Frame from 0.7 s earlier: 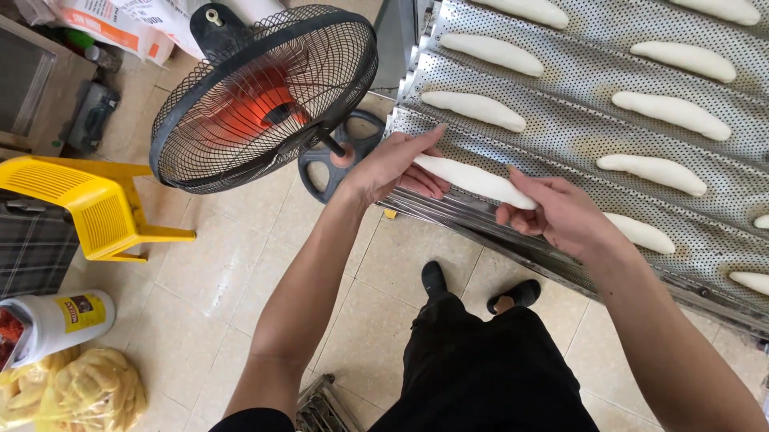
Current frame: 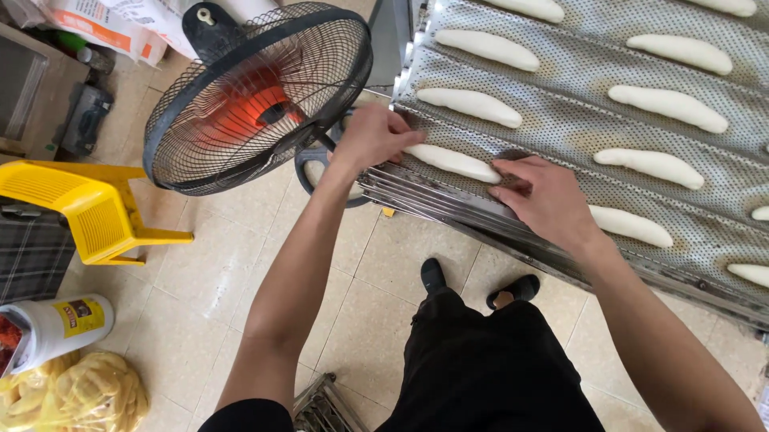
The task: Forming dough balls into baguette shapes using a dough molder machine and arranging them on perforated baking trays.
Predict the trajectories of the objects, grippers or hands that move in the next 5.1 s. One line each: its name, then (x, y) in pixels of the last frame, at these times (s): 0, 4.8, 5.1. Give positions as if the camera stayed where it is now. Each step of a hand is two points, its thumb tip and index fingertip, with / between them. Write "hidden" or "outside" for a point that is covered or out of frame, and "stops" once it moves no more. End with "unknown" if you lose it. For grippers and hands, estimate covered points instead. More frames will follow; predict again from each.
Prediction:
perforated baguette tray: (589, 126) outside outside
shaped dough log: (452, 162) outside outside
left hand: (423, 137)/(411, 138) outside outside

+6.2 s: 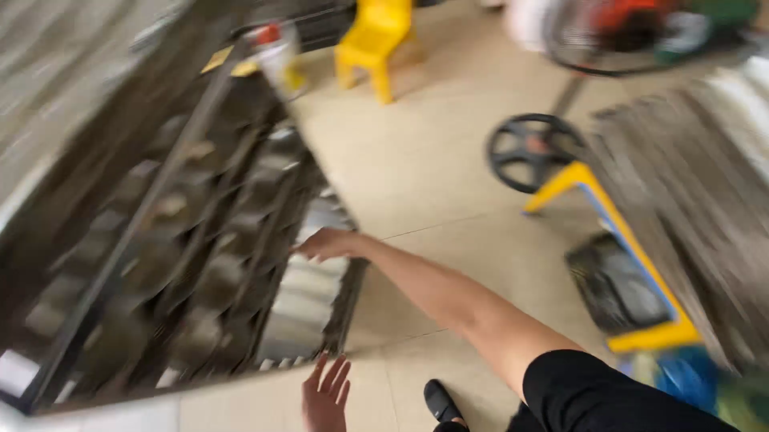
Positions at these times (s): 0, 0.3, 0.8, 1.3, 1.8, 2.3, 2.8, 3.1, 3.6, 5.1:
left hand: (310, 372)/(326, 356) (442, 267)/(459, 259) outside outside outside outside outside outside outside outside
right hand: (303, 248)/(306, 252) (569, 208)/(563, 229) outside outside outside outside outside outside outside outside

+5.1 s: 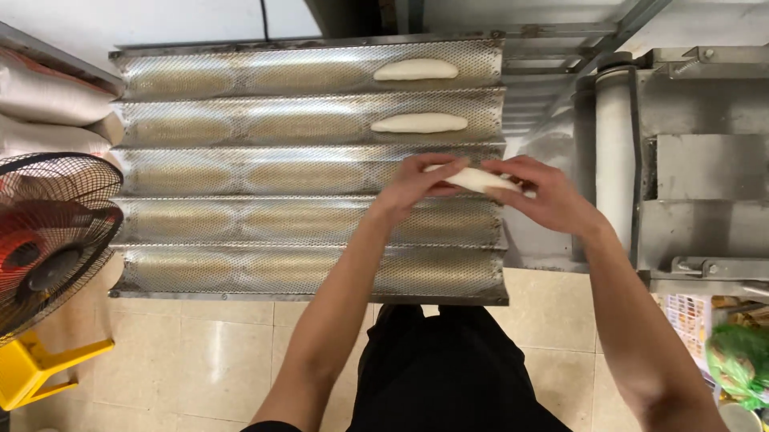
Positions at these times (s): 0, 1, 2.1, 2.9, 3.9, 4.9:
left hand: (458, 162)/(462, 157) outside outside outside outside outside
right hand: (493, 198)/(485, 167) outside outside unknown

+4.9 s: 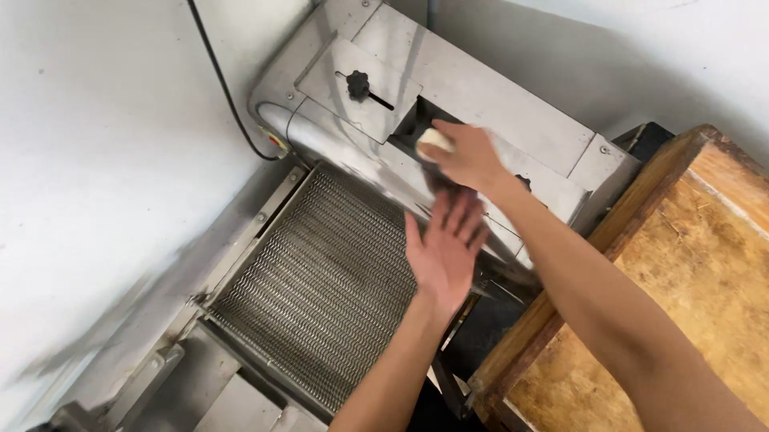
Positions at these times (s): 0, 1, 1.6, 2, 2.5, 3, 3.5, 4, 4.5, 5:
round dough ball: outside outside outside outside (435, 145) hidden hidden hidden hidden hidden
round dough ball: hidden outside outside outside (440, 279) (444, 219) (443, 136) hidden hidden hidden
round dough ball: outside outside outside outside (440, 236) (424, 134) hidden hidden hidden hidden
left hand: (406, 212)/(447, 189) outside outside outside (420, 230)/(448, 224) (398, 190)/(437, 175) (398, 195)/(426, 175) (302, 348)/(343, 324) outside outside
right hand: (429, 144)/(439, 115) outside outside outside (442, 140)/(446, 116) (430, 132)/(434, 109) (439, 138)/(444, 120) (639, 246)/(628, 219) outside outside

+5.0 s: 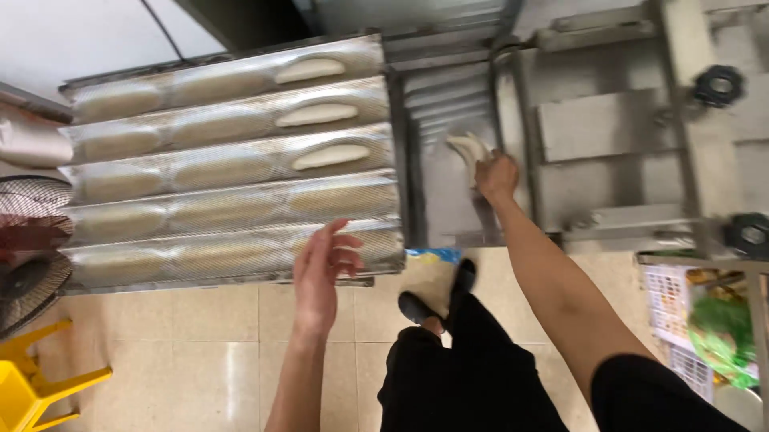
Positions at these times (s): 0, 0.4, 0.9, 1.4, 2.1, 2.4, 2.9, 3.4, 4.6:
shaped dough log: (478, 151) (449, 118) (229, 103) (210, 89) stops
shaped dough log: hidden hidden (363, 136) (335, 123) (300, 106) (215, 133) stops
shaped dough log: hidden hidden hidden hidden hidden (477, 153) (477, 153) (472, 130) (222, 174)
left hand: (317, 230)/(342, 218) (337, 159)/(351, 155) (209, 96)/(223, 97) (155, 80)/(161, 84) (263, 94)/(287, 84) (198, 123)/(213, 130) (193, 120)/(170, 114) (329, 128)/(336, 127) (211, 147)/(211, 147)
right hand: (487, 155)/(483, 152) (443, 124)/(450, 111) (227, 107)/(228, 86) (412, 105)/(418, 99) (308, 121)/(311, 100) (221, 139)/(220, 123) (489, 141)/(496, 151) (462, 130)/(478, 115) (465, 148)/(477, 140)

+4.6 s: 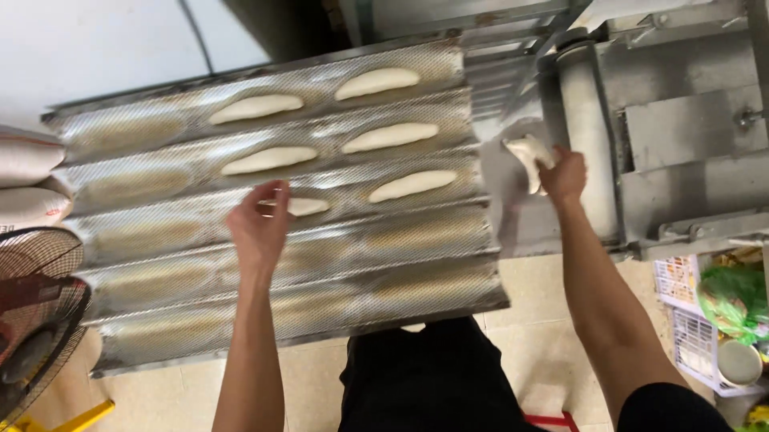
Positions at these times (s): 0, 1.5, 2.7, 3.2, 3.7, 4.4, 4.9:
shaped dough log: (541, 154) (426, 233) stops
shaped dough log: hidden (537, 157) (439, 278) (429, 289) stops
shaped dough log: hidden (525, 159) (525, 159) (520, 155) (338, 125) (31, 141) (39, 209)
left hand: (283, 186)/(277, 184) (407, 215)/(394, 214) (415, 285)/(396, 277) (426, 218)/(414, 192) (335, 125)/(345, 104) (85, 126)/(70, 124) (432, 253)/(430, 222)
right hand: (538, 152)/(551, 142) (535, 166)/(550, 165) (477, 285)/(471, 264) (518, 165)/(530, 152) (401, 134)/(387, 106) (147, 135)/(137, 107) (554, 197)/(551, 181)

